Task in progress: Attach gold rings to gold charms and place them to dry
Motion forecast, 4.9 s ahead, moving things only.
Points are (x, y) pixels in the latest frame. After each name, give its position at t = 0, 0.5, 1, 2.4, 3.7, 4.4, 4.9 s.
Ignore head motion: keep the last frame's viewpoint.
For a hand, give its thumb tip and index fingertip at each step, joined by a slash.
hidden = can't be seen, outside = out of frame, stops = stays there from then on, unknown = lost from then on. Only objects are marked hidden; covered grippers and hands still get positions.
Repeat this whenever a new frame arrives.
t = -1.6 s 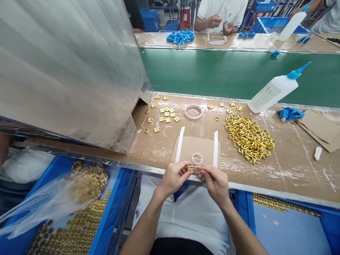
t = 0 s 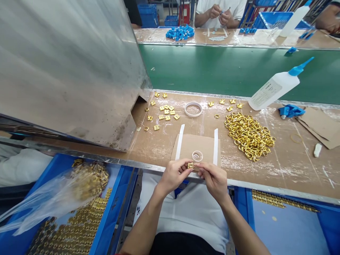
thin glue applicator stick: (196, 164) (196, 163) (198, 163) (200, 156) (205, 158) (197, 164) (198, 164)
right hand: (203, 166)/(193, 166) (203, 166)/(192, 165) (207, 164)/(200, 163) (204, 154)/(197, 154) (211, 158)/(205, 159) (203, 165)/(195, 165) (203, 165)/(196, 165)

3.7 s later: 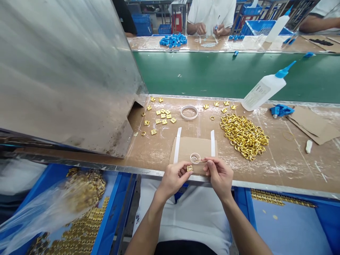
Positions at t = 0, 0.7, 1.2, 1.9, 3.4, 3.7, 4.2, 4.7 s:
thin glue applicator stick: (203, 161) (196, 167) (196, 167) (196, 168) (196, 168) (201, 160) (197, 158) (201, 157)
right hand: (209, 161)/(203, 161) (201, 168)/(194, 169) (201, 168)/(194, 169) (203, 168)/(195, 169) (202, 169)/(195, 170) (207, 161)/(201, 162) (201, 157)/(194, 159) (207, 155)/(202, 158)

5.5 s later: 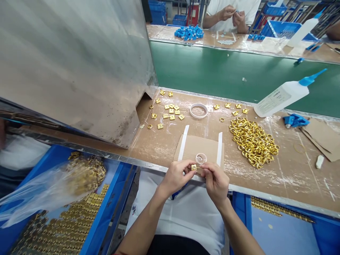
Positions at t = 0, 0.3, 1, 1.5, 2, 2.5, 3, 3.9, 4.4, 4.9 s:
thin glue applicator stick: (200, 166) (200, 167) (200, 166) (200, 166) (200, 166) (201, 167) (207, 161) (204, 158) (204, 159) (209, 159)
right hand: (207, 168)/(201, 168) (206, 168)/(199, 168) (206, 168)/(199, 169) (206, 169)/(199, 169) (205, 169)/(197, 169) (206, 169)/(198, 168) (215, 163)/(208, 162) (208, 160)/(202, 160) (209, 159)/(202, 159) (217, 157)/(210, 158)

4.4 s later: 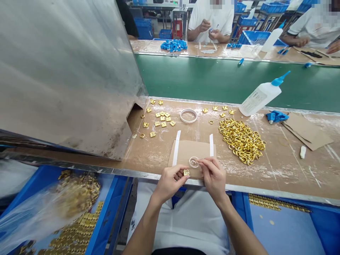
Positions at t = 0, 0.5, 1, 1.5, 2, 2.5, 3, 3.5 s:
thin glue applicator stick: (197, 161) (201, 161) (195, 169) stops
right hand: (201, 162)/(195, 162) (208, 159)/(202, 161) (202, 169)/(196, 170) (199, 171)/(193, 172) stops

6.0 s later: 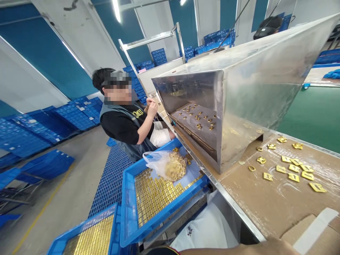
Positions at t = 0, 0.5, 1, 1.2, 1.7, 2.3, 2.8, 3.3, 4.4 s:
square gold charm: hidden hidden outside outside outside outside outside outside (245, 242)

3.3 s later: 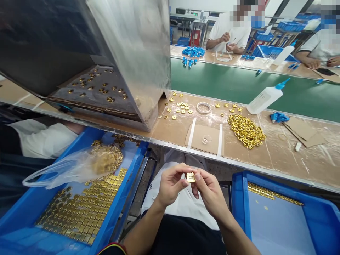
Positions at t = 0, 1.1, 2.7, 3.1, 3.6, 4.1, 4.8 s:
square gold charm: (191, 178) (170, 151) (113, 177) (124, 167) (146, 156) (163, 152) (170, 150)
gold ring: hidden hidden hidden (126, 154) (166, 150) (178, 144) (180, 147)
left hand: (189, 184)/(192, 172) (167, 150)/(171, 151) (107, 178)/(116, 173) (117, 169)/(126, 161) (142, 157)/(149, 151) (160, 153)/(165, 147) (169, 150)/(173, 147)
right hand: (195, 172)/(190, 185) (179, 152)/(176, 165) (90, 118)/(93, 120) (122, 155)/(126, 153) (164, 147)/(165, 147) (177, 143)/(178, 142) (181, 145)/(181, 146)

